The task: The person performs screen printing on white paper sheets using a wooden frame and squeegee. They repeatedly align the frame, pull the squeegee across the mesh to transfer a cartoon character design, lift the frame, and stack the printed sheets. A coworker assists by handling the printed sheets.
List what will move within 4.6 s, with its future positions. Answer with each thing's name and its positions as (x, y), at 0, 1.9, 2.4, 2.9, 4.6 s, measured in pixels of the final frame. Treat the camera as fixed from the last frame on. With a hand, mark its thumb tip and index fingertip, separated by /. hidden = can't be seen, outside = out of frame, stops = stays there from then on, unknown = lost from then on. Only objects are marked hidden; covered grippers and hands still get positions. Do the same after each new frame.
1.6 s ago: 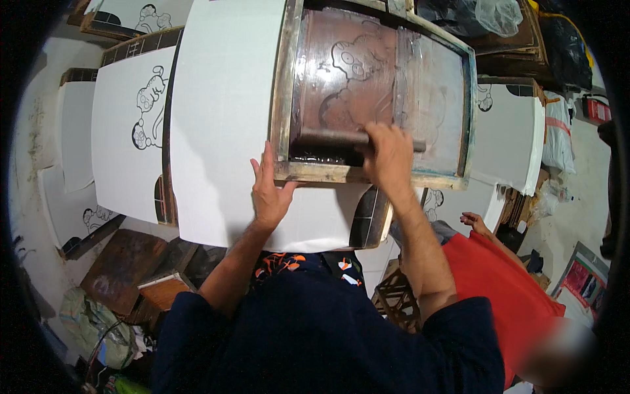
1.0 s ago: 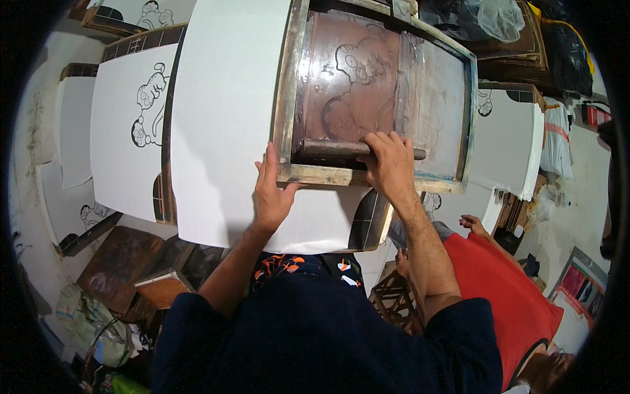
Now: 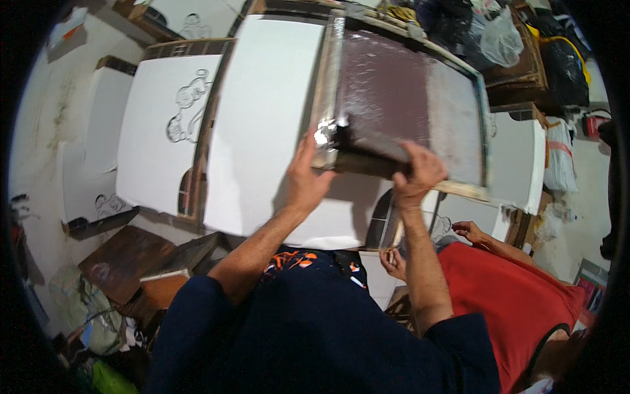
wooden screen printing frame: (404, 103) hidden hidden outside hidden
board with white cartoon sheet: (167, 133) (164, 124) (238, 163) (268, 155) (311, 132)
left hand: (336, 169)/(311, 122) (192, 182)/(187, 153) (336, 204)/(327, 170) (184, 203)/(175, 208) (230, 153)/(207, 153)

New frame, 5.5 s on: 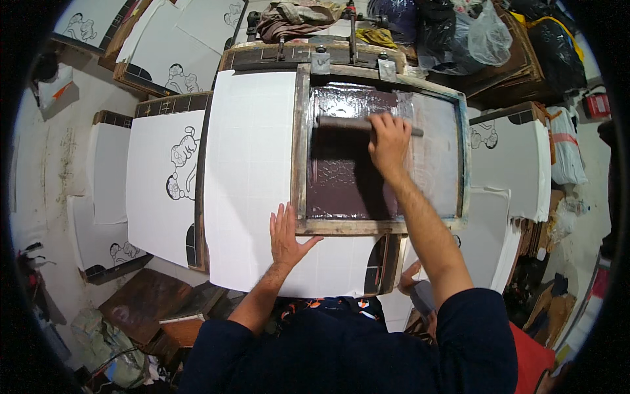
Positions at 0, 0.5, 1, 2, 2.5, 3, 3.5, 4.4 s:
wooden screen printing frame: (380, 153) (379, 154) (379, 154) (377, 155) (380, 154) (394, 78) outside outside
wooden squeegee: (364, 125) (359, 109) (360, 213) (353, 72) (361, 224) (449, 57) hidden hidden
board with white cartoon sheet: (165, 182) (165, 182) (165, 182) (165, 182) (165, 182) (165, 182) (177, 179) (221, 213)
left hand: (318, 236)/(289, 207) (316, 237)/(290, 208) (317, 231)/(291, 201) (309, 235)/(284, 206) (309, 232)/(286, 200) (248, 152)/(210, 117) (215, 248)/(195, 227) (310, 246)/(303, 222)
right hand: (372, 139)/(369, 119) (366, 120)/(364, 102) (363, 226)/(363, 208) (364, 83)/(363, 67) (370, 234)/(367, 215) (475, 80)/(502, 61) unknown

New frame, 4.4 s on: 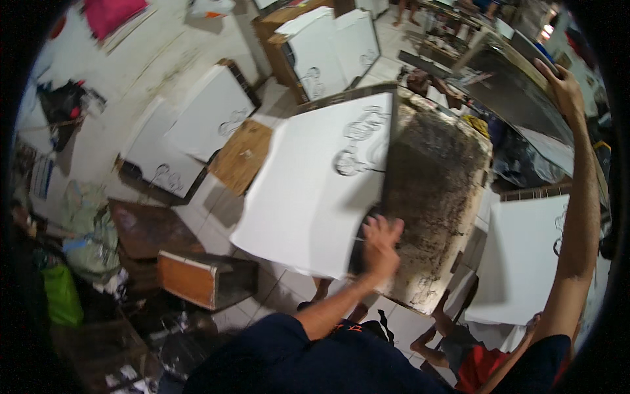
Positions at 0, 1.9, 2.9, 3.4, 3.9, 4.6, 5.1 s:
wooden screen printing frame: (517, 98) (534, 126) (530, 88) (532, 98) (533, 110) (464, 202) (454, 204)
wooden squeegee: hidden hidden hidden hidden hidden (440, 230) (456, 165)
board with white cartoon sheet: (320, 187) (384, 203) (395, 197) (398, 193) (398, 193) (369, 196) (369, 196)
left hand: (384, 244)/(391, 220) (310, 207)/(290, 196) (449, 142)/(442, 121) (450, 137)/(447, 118) (444, 265)/(456, 242) (390, 215)/(396, 228) (389, 248)/(382, 209)
right hand: (538, 64)/(548, 70) (540, 36)/(560, 62) (543, 10)/(546, 19) unknown

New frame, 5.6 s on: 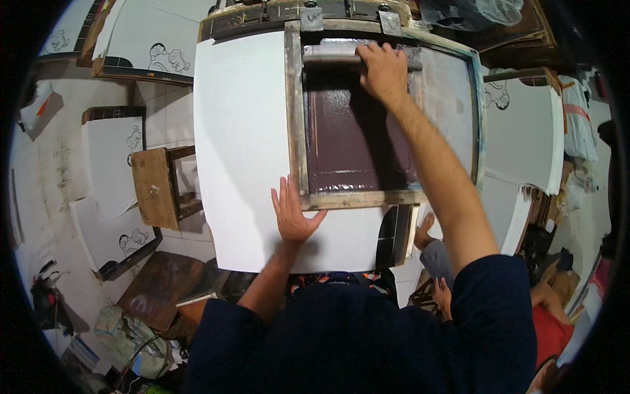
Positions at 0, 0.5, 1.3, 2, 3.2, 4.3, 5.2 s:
wooden screen printing frame: (384, 118) (383, 134) (380, 128) (378, 118) (462, 56) (468, 122) (414, 126)
wooden squeegee: (359, 61) (366, 182) (369, 171) (366, 77) (456, 48) (420, 132) (367, 206)
left hand: (324, 208)/(291, 180) (326, 202)/(292, 173) (321, 205)/(288, 175) (319, 215)/(288, 187) (329, 182)/(200, 85) (290, 184)/(254, 117) (291, 204)/(266, 174)
right hand: (364, 70)/(361, 52) (371, 196)/(369, 178) (375, 177)/(372, 161) (374, 78)/(368, 59) (466, 86)/(511, 67) (364, 151)/(437, 131) (377, 193)/(366, 197)

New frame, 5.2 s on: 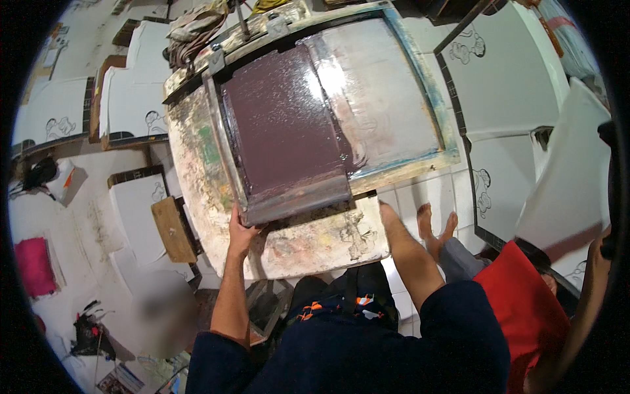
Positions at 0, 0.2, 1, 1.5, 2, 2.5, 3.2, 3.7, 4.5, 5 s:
wooden screen printing frame: (330, 110) (326, 113) (288, 130) (285, 125) (254, 108) (254, 108) (254, 108) hidden hidden hidden
wooden stool: (173, 230) (173, 230) (173, 230) (173, 230) (173, 230) (173, 230) (165, 225) (167, 232) (161, 228) (161, 228)
small wooden prop block: hidden (398, 193) (411, 201) (349, 203) hidden hidden hidden hidden hidden hidden
left hand: (263, 222)/(240, 199) (265, 221)/(245, 197) (275, 208)/(263, 180) (272, 210)/(271, 184) (212, 240)/(201, 232) (230, 296)/(229, 293) (219, 296)/(221, 295) (217, 300)/(220, 299) (163, 230)/(162, 243) (125, 251)/(123, 268)
right hand: (370, 193)/(360, 200) (407, 178)/(399, 178) (398, 212)/(412, 205) (337, 198)/(344, 205) (273, 242)/(274, 236) (212, 244)/(228, 236) (191, 232)/(202, 230) (193, 246)/(199, 243) (134, 172)/(130, 165) (130, 171)/(119, 174)

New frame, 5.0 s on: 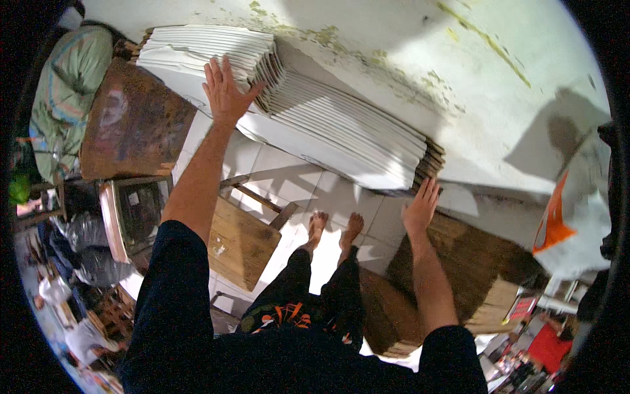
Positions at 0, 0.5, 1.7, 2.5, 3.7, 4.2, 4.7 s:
bunch of boards with white sheets: (330, 153) (326, 152) (416, 197) stops
bunch of boards with white sheets: hidden (346, 118) (359, 126) (337, 144) (352, 211) stops
bunch of boards with white sheets: hidden hidden hidden (355, 112) (361, 117) (365, 148) (376, 183)
left hand: (262, 82)/(223, 56) (253, 90)/(218, 68) (244, 92)/(215, 71) (260, 78)/(223, 53) (256, 76)/(222, 52) (258, 72)/(225, 47) (264, 65)/(222, 49)
right hand: (405, 202)/(427, 178) (409, 206)/(413, 192) (424, 194)/(436, 170) (412, 204)/(415, 193) (432, 193)/(444, 168) (433, 202)/(433, 193) (449, 253)/(452, 246)

